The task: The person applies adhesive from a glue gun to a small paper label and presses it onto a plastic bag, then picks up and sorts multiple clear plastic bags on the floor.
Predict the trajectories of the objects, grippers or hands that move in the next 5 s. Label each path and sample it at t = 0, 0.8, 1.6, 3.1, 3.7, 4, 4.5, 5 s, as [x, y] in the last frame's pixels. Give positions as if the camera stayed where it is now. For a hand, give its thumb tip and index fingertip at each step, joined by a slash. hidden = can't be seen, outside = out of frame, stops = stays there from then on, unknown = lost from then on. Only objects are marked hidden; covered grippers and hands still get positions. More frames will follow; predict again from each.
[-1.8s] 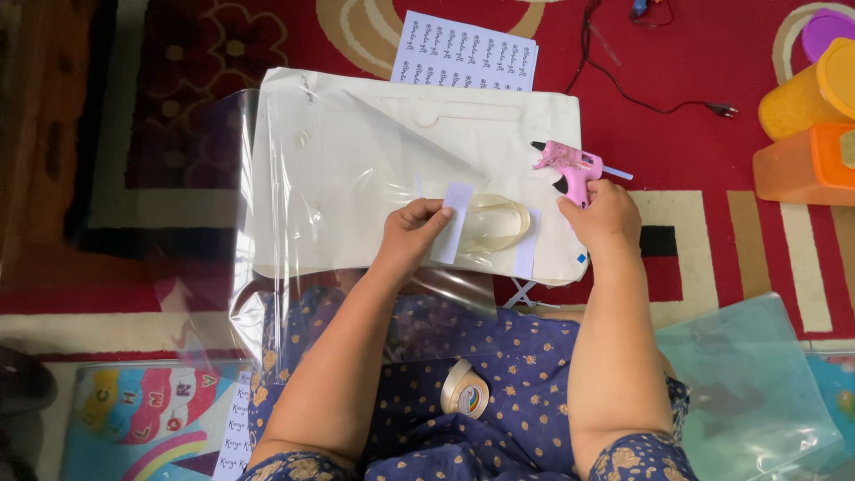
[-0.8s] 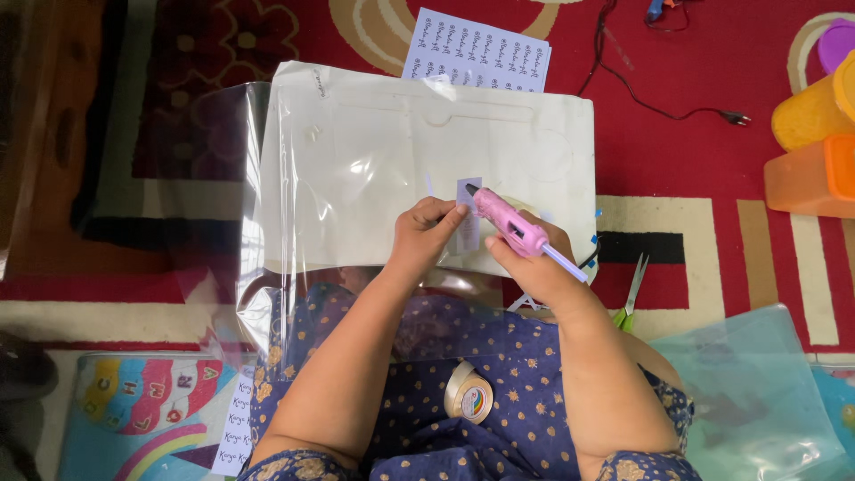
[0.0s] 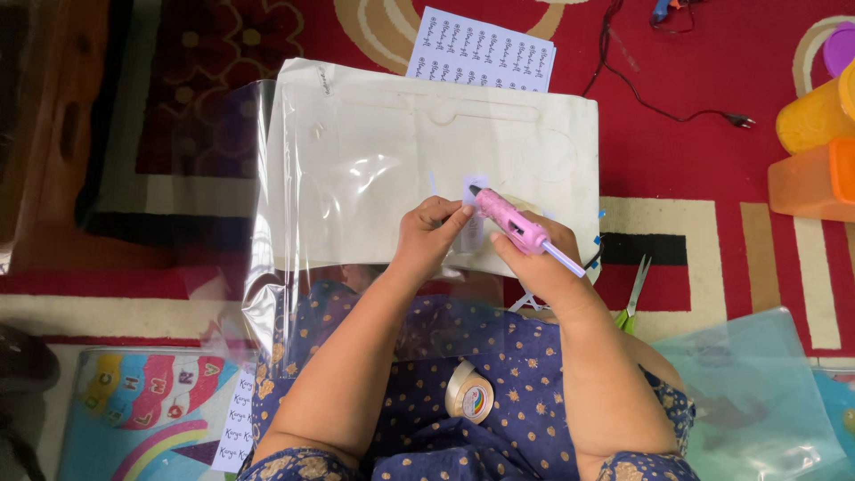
pink glue gun: [510, 222] [500, 229] [519, 230] [511, 234] [515, 231] [532, 225] [513, 234] [511, 235]
paper label with @ gift text: [473, 212] [463, 194] [447, 186] [445, 187] [464, 201] [466, 206] stops
left hand: [475, 212]/[472, 207] [461, 205]/[466, 216] [442, 194]/[452, 198] [435, 197]/[445, 196] [460, 207]/[466, 211] [456, 206]/[463, 211] [463, 210]/[469, 217] [463, 212]/[469, 219]
right hand: [489, 236]/[507, 244] [496, 245]/[514, 263] [510, 243]/[529, 264] [509, 253]/[533, 273] [509, 248]/[534, 268] [520, 240]/[536, 264] [506, 249]/[531, 271] [511, 256]/[533, 273]

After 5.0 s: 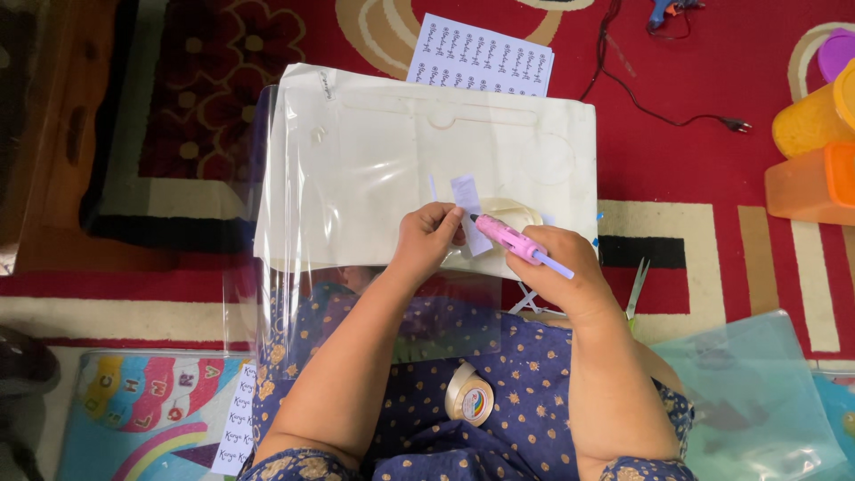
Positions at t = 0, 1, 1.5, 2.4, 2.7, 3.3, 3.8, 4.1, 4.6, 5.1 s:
pink glue gun: [510, 238] [589, 174] [583, 169] [586, 159] stops
paper label with @ gift text: [470, 214] [462, 203] [465, 203] [480, 222] [497, 226] [522, 210] [485, 219] stops
left hand: [463, 215]/[469, 222] [453, 207]/[460, 214] [459, 206]/[461, 211] [467, 217]/[485, 206] [480, 231]/[502, 228] [458, 226]/[464, 200] [459, 226]/[462, 198] [469, 230]/[464, 201] [471, 236]/[464, 195] [481, 239]/[473, 205]
right hand: [511, 259]/[533, 275] [578, 209]/[600, 192] [583, 186]/[644, 172] [532, 216]/[527, 223] [511, 229]/[508, 233] [536, 218]/[536, 221] [498, 228]/[499, 230] stops

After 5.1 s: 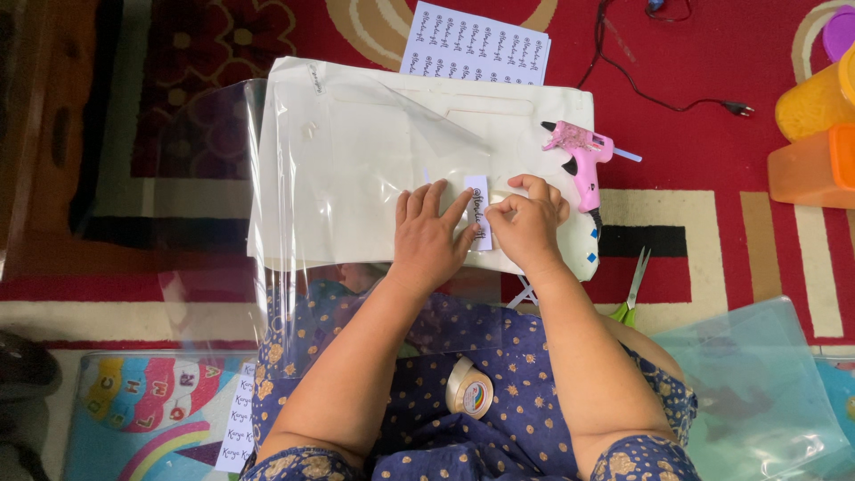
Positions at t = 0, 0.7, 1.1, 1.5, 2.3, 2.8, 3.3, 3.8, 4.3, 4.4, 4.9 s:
left hand: [478, 234]/[469, 198] [477, 237]/[474, 206] [478, 238]/[474, 208] [478, 242]/[473, 207] [482, 249]/[474, 203] [484, 249]/[473, 204] [485, 250]/[472, 206] [475, 244]/[465, 195] [464, 236]/[463, 195] stops
right hand: [493, 222]/[499, 224] [490, 220]/[503, 212] [501, 215]/[484, 210] [498, 222]/[483, 215] [509, 217]/[484, 184] [507, 223]/[481, 183] [499, 224]/[471, 180] [510, 224]/[480, 182] [508, 229]/[475, 194] [506, 231]/[472, 200] [510, 255]/[478, 227]

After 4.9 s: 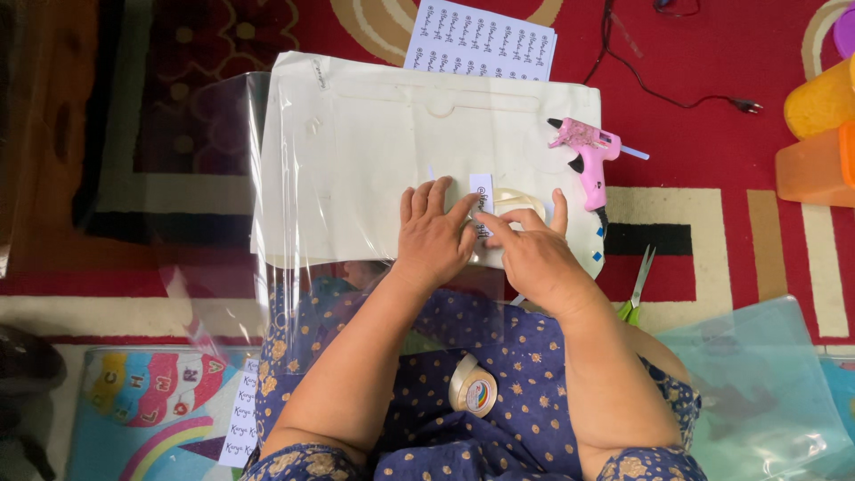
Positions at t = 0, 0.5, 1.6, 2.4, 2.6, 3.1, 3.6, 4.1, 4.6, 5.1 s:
paper label with @ gift text: [482, 208] [483, 211] [481, 202] [466, 193] [478, 208] [503, 250] [533, 300] [478, 206] stops
clear plastic bag with ribbon handles: [366, 216] [366, 216] [366, 216] [390, 239] [388, 244] [313, 371] [307, 333] [364, 185] [362, 218] [362, 225]
left hand: [471, 235]/[476, 207] [476, 236]/[475, 206] [471, 225]/[463, 186] [290, 410]/[241, 367] [279, 403]/[249, 370] outside unknown
right hand: [514, 253]/[482, 224] [518, 251]/[489, 226] [527, 278]/[486, 235] [491, 294]/[485, 251] [496, 290]/[497, 285] [504, 382]/[511, 375] [630, 353]/[635, 338] [581, 203]/[598, 174] [476, 278]/[481, 271] [565, 201]/[589, 181]

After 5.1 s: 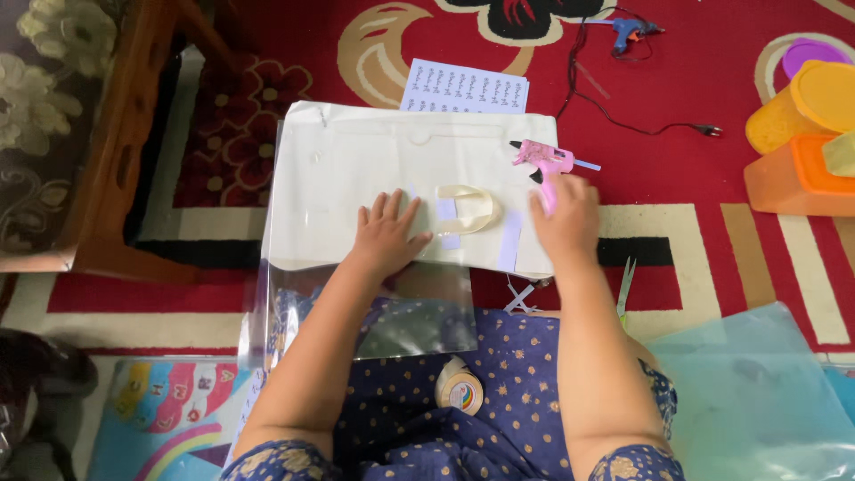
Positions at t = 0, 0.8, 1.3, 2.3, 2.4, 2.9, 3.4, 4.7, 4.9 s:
pink glue gun: [546, 163] [609, 155] [537, 184] [541, 188] [520, 190] [464, 180] [463, 181] [465, 229] [471, 227]
right hand: [523, 203]/[541, 185] [569, 184]/[582, 176] [515, 209]/[508, 194] [503, 205]/[513, 211] [490, 211]/[503, 213] [451, 213]/[478, 200] [452, 209]/[484, 200] [467, 256]/[498, 246] [471, 247]/[496, 240]

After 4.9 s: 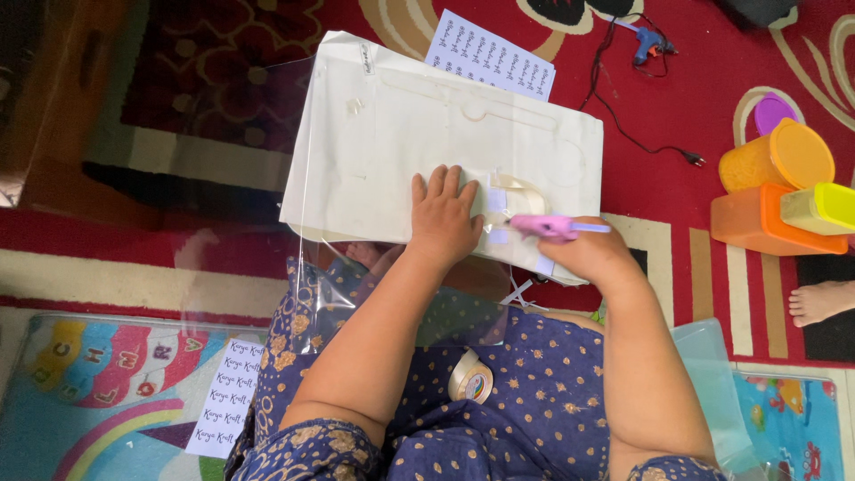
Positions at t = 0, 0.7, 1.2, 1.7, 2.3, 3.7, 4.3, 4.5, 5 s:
pink glue gun: [544, 227] [602, 183] stops
Karya Kraft paper label: [545, 263] [545, 263] [550, 244] [547, 244] [546, 246] [511, 201] [526, 189] [531, 173] [510, 177]
left hand: [482, 226]/[474, 193] [482, 227]/[473, 192] [480, 227]/[474, 192] [481, 227]/[475, 192] [481, 227]/[474, 192] [494, 212]/[476, 192] [494, 202]/[476, 191] [478, 210]/[476, 189] [470, 206]/[482, 178]
right hand: [537, 247]/[554, 241] [584, 199]/[603, 211] [547, 279]/[548, 265] [539, 282]/[541, 258] [539, 283]/[540, 273] [527, 184]/[528, 170] [550, 221]/[552, 198] [540, 219]/[548, 183] [520, 213]/[518, 191]

